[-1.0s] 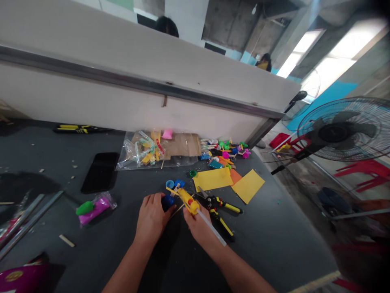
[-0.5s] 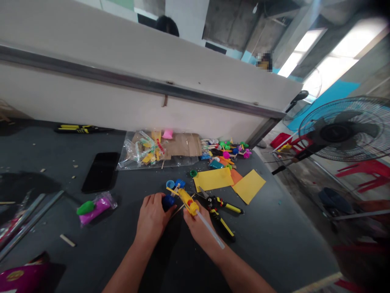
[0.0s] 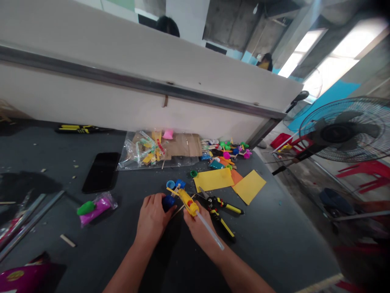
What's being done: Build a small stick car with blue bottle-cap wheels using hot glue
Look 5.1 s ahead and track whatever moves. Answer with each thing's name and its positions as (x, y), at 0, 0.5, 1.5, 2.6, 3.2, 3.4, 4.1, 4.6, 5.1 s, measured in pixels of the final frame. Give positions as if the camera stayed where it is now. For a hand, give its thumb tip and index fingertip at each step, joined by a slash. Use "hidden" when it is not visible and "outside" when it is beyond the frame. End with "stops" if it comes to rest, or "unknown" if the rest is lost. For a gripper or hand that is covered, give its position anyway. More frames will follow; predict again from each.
yellow hot glue gun: (188, 203) (189, 204) (190, 205) (193, 202) (212, 197) (234, 193) (257, 198) (253, 198) (254, 201)
left hand: (174, 205)/(167, 198) (173, 205)/(167, 198) (173, 204)/(167, 198) (173, 205)/(166, 198) (173, 204)/(166, 197) (172, 203)/(165, 196) (165, 197)/(161, 188) (163, 198)/(162, 187) (161, 200)/(164, 187)
right hand: (187, 209)/(187, 212) (187, 209)/(187, 212) (189, 210)/(189, 213) (190, 208)/(190, 211) (211, 195)/(206, 200) (237, 191)/(230, 190) (260, 205)/(260, 199) (251, 196)/(249, 190) (184, 195)/(182, 181)

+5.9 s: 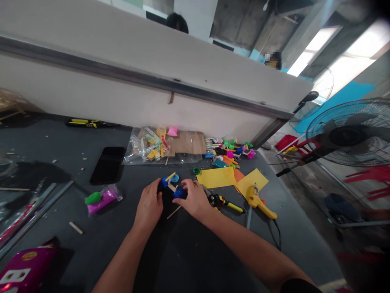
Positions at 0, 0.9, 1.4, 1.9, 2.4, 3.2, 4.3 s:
left hand: (159, 192)/(161, 179) (157, 191)/(157, 178) (159, 192)/(158, 178) (159, 192)/(157, 178) (157, 192)/(160, 188) (168, 201)/(169, 196) (173, 208)/(171, 200)
right hand: (174, 203)/(181, 184) (197, 188)/(196, 189) (199, 193)/(201, 195) (198, 192)/(199, 193) (191, 186)/(193, 188) (179, 196)/(179, 181) unknown

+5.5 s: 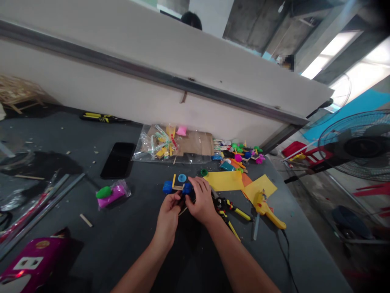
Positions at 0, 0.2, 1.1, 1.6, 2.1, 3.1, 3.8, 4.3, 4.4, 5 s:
stick car with blue bottle-cap wheels: (177, 187) (178, 187) (177, 187) (168, 183) (160, 173) stops
left hand: (181, 208)/(178, 201) (182, 206)/(179, 200) (183, 205)/(179, 200) (171, 201)/(167, 198) (168, 199)/(166, 194) (188, 189)/(190, 187) (196, 201)/(198, 206) stops
right hand: (189, 196)/(188, 179) (188, 196)/(188, 178) (188, 196)/(185, 180) (180, 189)/(179, 173) (172, 177)/(170, 164) (226, 208)/(218, 201) (216, 159)/(216, 154) (220, 159)/(217, 156) (221, 159)/(218, 156) (218, 160)/(219, 150)

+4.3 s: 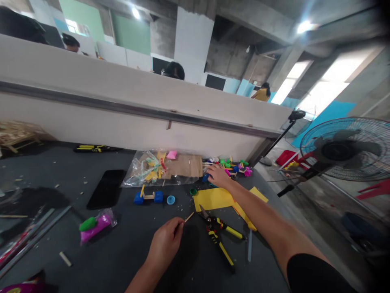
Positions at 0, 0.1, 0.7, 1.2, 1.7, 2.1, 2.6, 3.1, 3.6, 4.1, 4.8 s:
small bag of blue clay: hidden hidden hidden hidden (219, 170) (220, 168) (196, 205) (192, 215) (184, 222) (183, 219) (183, 216)
left hand: (182, 224)/(185, 227) (181, 224)/(185, 228) (181, 224)/(185, 229) (181, 224)/(184, 229) (180, 223)/(184, 228) (181, 224)/(185, 228) (185, 223)/(187, 225) (185, 222)/(184, 227) (182, 221)/(179, 225) (184, 227)/(184, 230) (181, 231)/(184, 236)
right hand: (209, 177)/(206, 174) (210, 176)/(207, 174) (207, 178)/(208, 168) (216, 175)/(216, 163) (221, 176)/(218, 166) (222, 172)/(220, 165) (198, 201)/(200, 194) (196, 212)/(201, 210) (184, 233)/(186, 224) (192, 233)/(189, 232) (192, 233)/(189, 235)

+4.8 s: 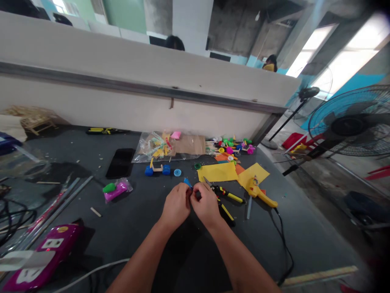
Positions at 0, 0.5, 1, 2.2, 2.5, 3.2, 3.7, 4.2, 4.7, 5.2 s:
small bag of blue clay: (188, 183) (186, 187) hidden (191, 191) (188, 188) (210, 171) stops
green clay lump: (110, 188) (110, 188) (110, 188) (110, 188) (110, 188) (109, 186) (108, 184) (195, 190) (193, 187) (193, 190)
left hand: (187, 193)/(189, 196) (188, 187)/(187, 192) (189, 190)/(188, 193) (188, 198)/(188, 185) (186, 193)/(184, 181) (123, 185)/(124, 173) (117, 179)/(111, 176) (195, 181)/(194, 186) (191, 183)/(190, 188) (193, 183)/(193, 194)
right hand: (196, 194)/(193, 195) (191, 193)/(192, 191) (193, 194)/(191, 192) (221, 166)/(218, 162) (205, 166)/(204, 164) (215, 169)/(219, 161) (197, 184)/(197, 174) (192, 192)/(191, 185) stops

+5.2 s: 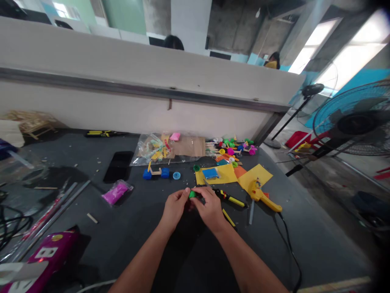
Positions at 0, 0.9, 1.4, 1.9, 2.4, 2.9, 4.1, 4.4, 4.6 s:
left hand: (191, 188)/(192, 199) (192, 191)/(191, 192) (192, 191)/(190, 190) (193, 194)/(191, 190) (192, 192)/(190, 190) (191, 192)/(189, 189) (194, 194)/(192, 188) (191, 191)/(190, 198) (194, 193)/(194, 191)

